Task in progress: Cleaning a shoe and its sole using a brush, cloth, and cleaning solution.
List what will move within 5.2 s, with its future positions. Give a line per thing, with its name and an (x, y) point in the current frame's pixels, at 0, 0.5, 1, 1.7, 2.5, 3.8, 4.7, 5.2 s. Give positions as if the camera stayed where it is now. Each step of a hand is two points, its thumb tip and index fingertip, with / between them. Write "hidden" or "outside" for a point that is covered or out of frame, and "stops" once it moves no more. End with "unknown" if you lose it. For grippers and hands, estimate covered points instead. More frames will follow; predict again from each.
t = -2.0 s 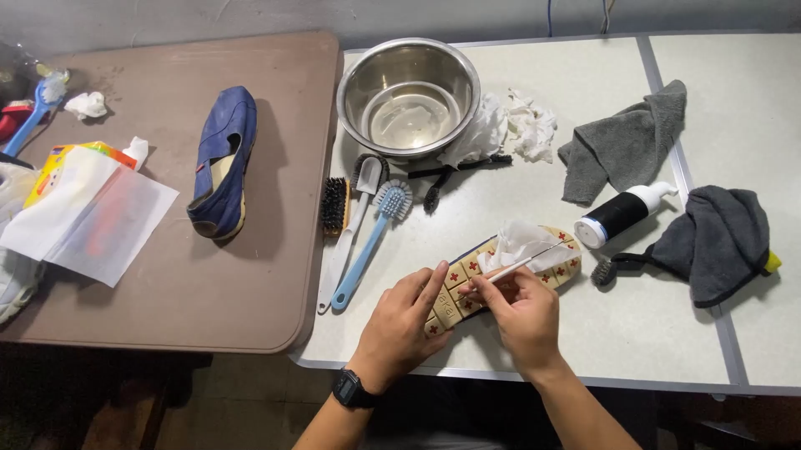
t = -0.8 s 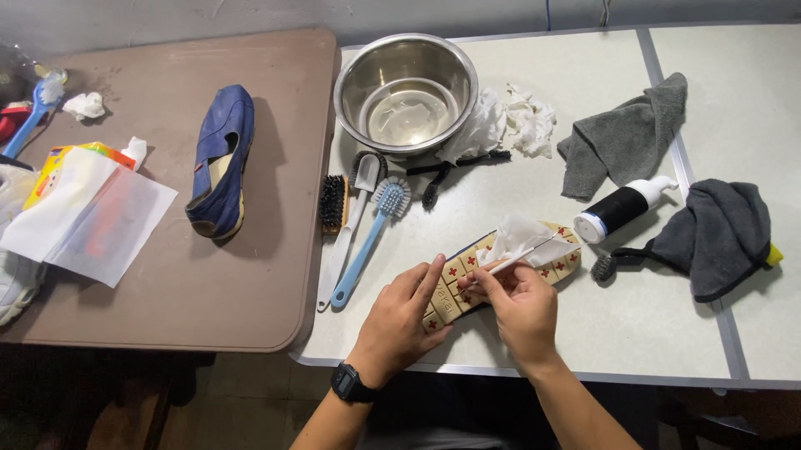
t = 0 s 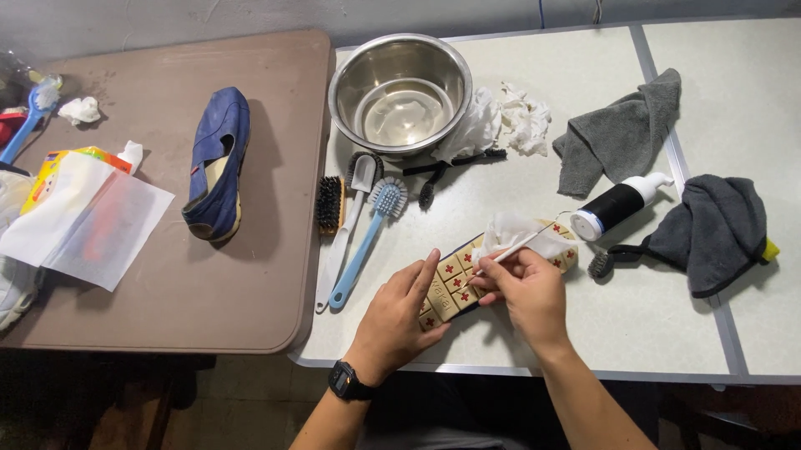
white-handled metal pick: (521, 244) (522, 242) (516, 249) (523, 240) (510, 234) (521, 236) (503, 223) (504, 223)
right hand: (482, 262)/(483, 261) (486, 257)/(490, 260) (482, 261)/(484, 264) (485, 252)/(490, 254) (468, 253)/(474, 254) (483, 249)/(485, 249) (468, 247)/(470, 249) (469, 249)/(472, 248)

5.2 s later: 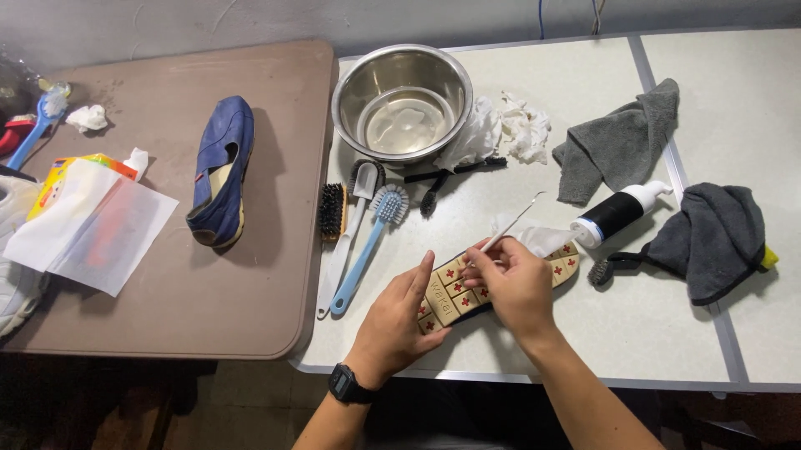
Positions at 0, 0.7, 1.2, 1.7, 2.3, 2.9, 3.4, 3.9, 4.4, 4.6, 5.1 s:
white-handled metal pick: (503, 231) (490, 234) (518, 244) (513, 252) (502, 269) (515, 248) (484, 272) (446, 271) (444, 252) (473, 258) (482, 350)
white wet wipe: (529, 239) (477, 257) (470, 258) (468, 260) (469, 258) (467, 264) (468, 259) (467, 259) (470, 261) (465, 264) (465, 265)
left hand: (449, 331)/(429, 255) (444, 332)/(448, 273) (445, 333)/(446, 279) (443, 332)/(441, 276) (445, 331)/(440, 271) (446, 332)/(439, 269) (448, 331)/(436, 256) (444, 328)/(437, 255) (447, 328)/(420, 252) stops
right hand: (468, 256)/(471, 256) (471, 266)/(468, 264) (490, 271)/(489, 258) (477, 273)/(476, 265) (467, 284)/(470, 276) (486, 259)/(489, 255) (459, 280)/(457, 274) (440, 278)/(436, 278) (438, 267)/(437, 267) (454, 271)/(455, 272) (487, 334)/(452, 316)

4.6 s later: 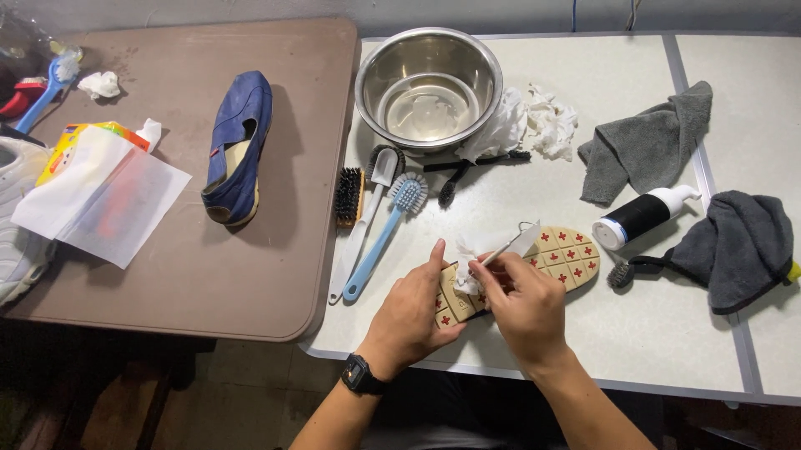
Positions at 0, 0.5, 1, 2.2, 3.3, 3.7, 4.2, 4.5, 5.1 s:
white-handled metal pick: (497, 252) (501, 346) (589, 302) (549, 263) (524, 276) (539, 292) (533, 283) (539, 281) (526, 334)
left hand: (462, 324)/(440, 243) (467, 327)/(442, 245) (466, 329)/(453, 250) (460, 327)/(475, 272) (460, 326)/(471, 282) stops
right hand: (476, 265)/(477, 265) (506, 330)/(472, 310) (538, 293)/(532, 282) (513, 272)/(514, 270) (499, 284)/(499, 283) (502, 298)/(503, 294) (508, 290)/(512, 284) (510, 288)/(514, 284) (490, 322)/(496, 311)

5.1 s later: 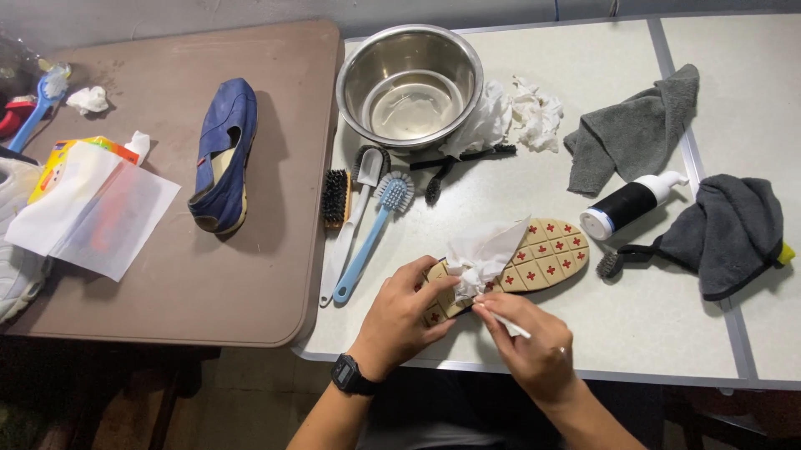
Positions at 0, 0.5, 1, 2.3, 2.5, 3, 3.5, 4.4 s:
white-handled metal pick: (512, 326) (507, 344) (510, 344) (511, 355) (506, 346) (524, 350) (488, 298) (500, 318)
white wet wipe: (482, 255) (481, 253) (481, 253) (481, 253) (481, 253) (481, 253) (480, 255) (484, 276)
left hand: (452, 323)/(454, 279) (452, 319)/(453, 277) (450, 320)/(453, 271) (453, 319)/(451, 277) (452, 317)/(451, 275) (448, 312)/(449, 268) (447, 313)/(441, 248) (456, 323)/(444, 242)
right hand: (476, 316)/(482, 305) (478, 329)/(480, 322) (472, 323)/(474, 315) (475, 325)/(479, 320) (472, 322)/(477, 318) (483, 338)/(481, 335) (474, 293)/(457, 281) (479, 325)/(477, 313)

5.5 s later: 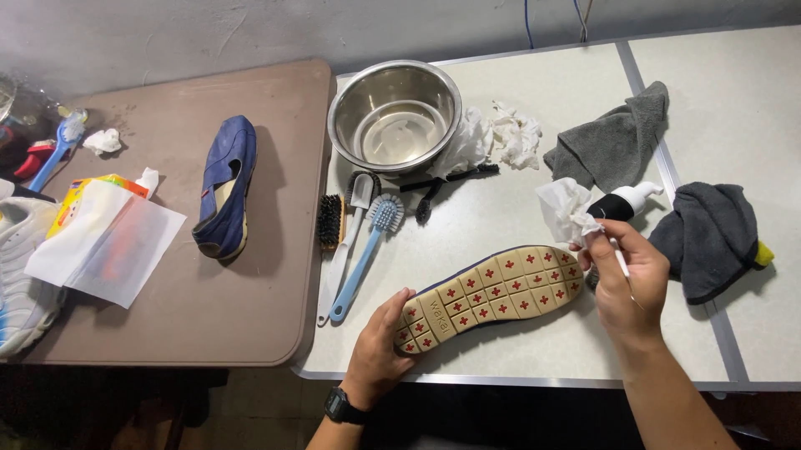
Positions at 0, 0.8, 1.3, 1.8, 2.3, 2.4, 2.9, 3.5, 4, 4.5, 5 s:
white-handled metal pick: (618, 256) (537, 244) (507, 268) (507, 272) (509, 278) (510, 278) (502, 350) (502, 381) (504, 380) (503, 374) (509, 377)
white wet wipe: (568, 210) (495, 209) stops
right hand: (592, 234)/(588, 225) (504, 258)/(491, 253) (471, 285)/(473, 286) (473, 288)/(473, 289) (473, 291)/(474, 295) (472, 293)/(472, 299) (454, 327)/(461, 329) (461, 345)/(468, 345) (459, 341)/(470, 344) (460, 337)/(472, 344) (466, 345)/(477, 350)

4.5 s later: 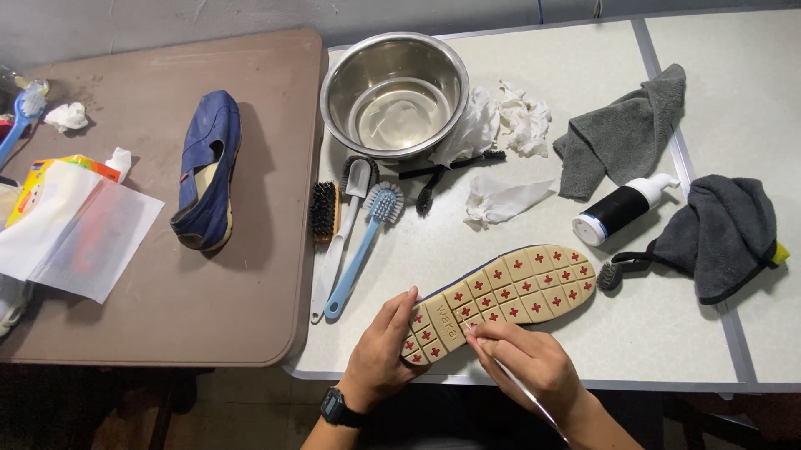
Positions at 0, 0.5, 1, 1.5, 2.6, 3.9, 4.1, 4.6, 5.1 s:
white-handled metal pick: (516, 381) (522, 383) (536, 339) (512, 332) (517, 297) (556, 230) (520, 183) (474, 278) (543, 295)
white wet wipe: (502, 199) (502, 199) (502, 199) (502, 199) (502, 199) (502, 199) (499, 199) (462, 268) (460, 296)
left hand: (429, 351)/(414, 292) (432, 350)/(413, 290) (434, 354)/(413, 295) (435, 349)/(416, 296) (431, 351)/(412, 292) (451, 373)/(412, 290) (450, 362)/(413, 288) (442, 353)/(443, 294) (443, 356)/(446, 303)
right hand: (469, 341)/(482, 348) (475, 348)/(487, 354) (485, 322)/(499, 329) (468, 322)/(480, 324) (476, 303)/(482, 300) (514, 240)/(515, 217) (530, 181)/(518, 176) (467, 284)/(490, 299) (495, 301)/(483, 303)

